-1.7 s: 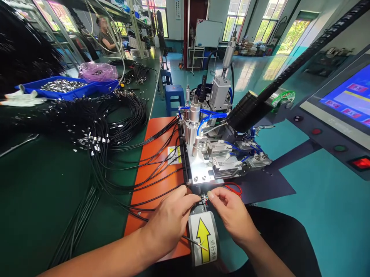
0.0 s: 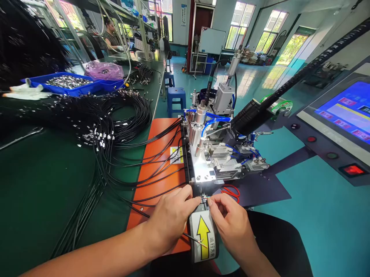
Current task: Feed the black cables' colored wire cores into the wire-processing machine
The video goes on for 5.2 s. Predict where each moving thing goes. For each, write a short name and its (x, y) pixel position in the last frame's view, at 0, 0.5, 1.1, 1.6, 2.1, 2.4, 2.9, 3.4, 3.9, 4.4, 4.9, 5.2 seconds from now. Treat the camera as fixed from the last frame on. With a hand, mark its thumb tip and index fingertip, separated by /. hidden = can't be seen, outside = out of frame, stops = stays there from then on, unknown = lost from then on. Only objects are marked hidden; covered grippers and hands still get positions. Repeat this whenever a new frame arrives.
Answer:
black cable with colored cores: (149, 206) (149, 206) (148, 206) (149, 205) (149, 205) (149, 206) (147, 206) (154, 198) stops
black cable with colored cores: (145, 215) (144, 214) (145, 216) (146, 215) (145, 214) (144, 214) (143, 215) (151, 211) (154, 208) stops
left hand: (195, 205)/(200, 206) (195, 204)/(201, 205) (196, 205)/(199, 207) (196, 206)/(201, 206) (196, 205)/(200, 207) (190, 206)/(197, 205) (186, 207)/(192, 207) (199, 217)/(204, 215) (202, 207)/(206, 212) (201, 207)/(204, 211) (201, 207)/(204, 213) (201, 207)/(202, 214)
right hand: (210, 200)/(209, 208) (213, 198)/(210, 204) (212, 198)/(206, 199) (213, 195)/(211, 203) (211, 192)/(210, 200) (209, 193)/(210, 203) (216, 195)/(213, 203) (208, 227)/(202, 230) (220, 213)/(219, 201) (219, 216)/(214, 200) (217, 211)/(213, 208) (216, 207)/(213, 213)

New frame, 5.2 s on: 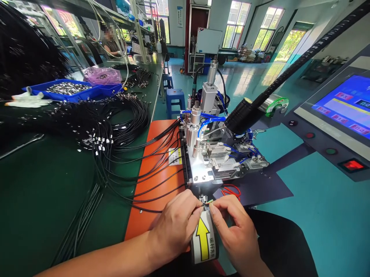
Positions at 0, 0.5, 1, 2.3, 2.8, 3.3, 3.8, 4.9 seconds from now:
right hand: (214, 208)/(212, 214) (212, 212)/(208, 213) (210, 211)/(209, 213) (218, 202)/(215, 204) (213, 201)/(214, 209) (208, 206)/(210, 213) (207, 204)/(209, 212) (209, 202)/(211, 212)

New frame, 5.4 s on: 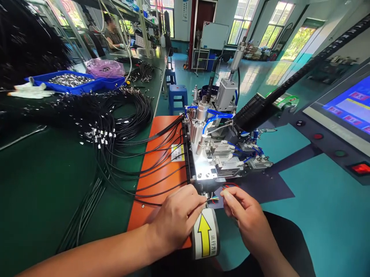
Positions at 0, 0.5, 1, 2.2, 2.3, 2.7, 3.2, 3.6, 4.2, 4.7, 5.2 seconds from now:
left hand: (204, 204)/(209, 205) (202, 204)/(209, 203) (195, 201)/(206, 202) (196, 203)/(203, 204) (196, 203)/(204, 204) (195, 203)/(203, 205) (194, 205)/(202, 205) (195, 203)/(201, 205) (195, 202)/(203, 203) (194, 203)/(201, 207) (196, 202)/(202, 207)
right hand: (224, 192)/(222, 202) (214, 191)/(215, 204) (211, 191)/(209, 201) (211, 192)/(209, 202) (211, 191)/(209, 201) (210, 191)/(209, 201) (211, 191)/(208, 202) (208, 199)/(207, 209) (212, 197)/(212, 205) (213, 191)/(208, 194) (212, 191)/(210, 199)

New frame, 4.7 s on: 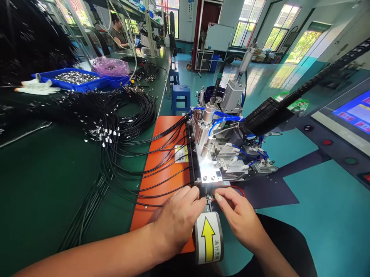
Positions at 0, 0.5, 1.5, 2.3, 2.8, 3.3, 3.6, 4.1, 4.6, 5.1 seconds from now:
black cable with colored cores: (156, 205) (155, 205) (151, 206) (162, 193) stops
bunch of black cables: (94, 209) (94, 209) (94, 209) (80, 234) (73, 247) outside outside outside (127, 276) (140, 272)
bunch of black cables with connectors: (172, 129) (172, 129) (172, 129) (172, 129) (172, 129) (172, 129) (172, 129) (170, 137) (169, 148) (166, 166)
left hand: (198, 206)/(204, 210) (200, 205)/(206, 209) (192, 206)/(199, 209) (165, 164)/(167, 165) (93, 207)/(90, 210) (88, 214)/(86, 217) (101, 226)/(113, 222) unknown
right hand: (217, 194)/(211, 197) (216, 194)/(214, 202) (215, 193)/(214, 205) (214, 232)/(215, 250) (201, 247)/(200, 258) outside outside unknown

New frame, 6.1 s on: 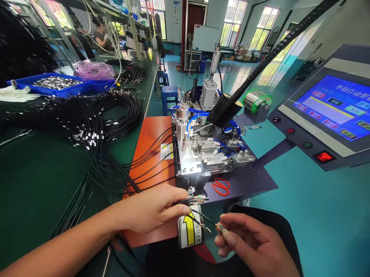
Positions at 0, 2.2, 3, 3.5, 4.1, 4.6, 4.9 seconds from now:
bunch of black cables: (121, 250) outside (134, 203) (139, 200) (135, 201) (129, 211) (129, 211)
left hand: (193, 210)/(179, 218) outside/(129, 263) (186, 206)/(191, 205) (188, 206)/(191, 207) (186, 211)/(197, 201) (190, 204)/(193, 205) (189, 201)/(189, 208)
right hand: (224, 231)/(218, 223) outside (215, 205)/(213, 194) (201, 202)/(199, 201) (199, 198)/(200, 206) (198, 199)/(197, 205) (194, 195)/(194, 201)

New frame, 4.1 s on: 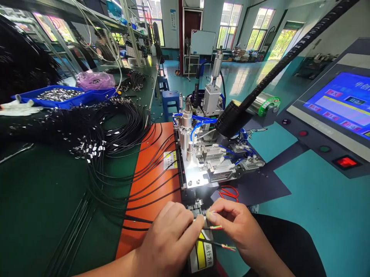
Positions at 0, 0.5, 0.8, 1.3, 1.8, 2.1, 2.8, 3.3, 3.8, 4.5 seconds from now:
bunch of black cables: (139, 223) (133, 236) (132, 234) (130, 237) stops
left hand: (196, 231)/(206, 219) (199, 222)/(202, 222) (198, 218)/(198, 226) (195, 219)/(193, 230) (197, 220)/(195, 230) (197, 218)/(195, 229) (196, 220)/(196, 230) (196, 219)/(193, 231) (198, 220)/(197, 233) (197, 219)/(200, 226)
right hand: (208, 214)/(210, 223) (207, 215)/(207, 222) (203, 211)/(203, 218) (205, 216)/(203, 224) (203, 214)/(205, 224) (202, 211)/(201, 221) (203, 212)/(205, 222) (204, 214)/(206, 225) (203, 211)/(207, 223) (213, 203)/(214, 214)

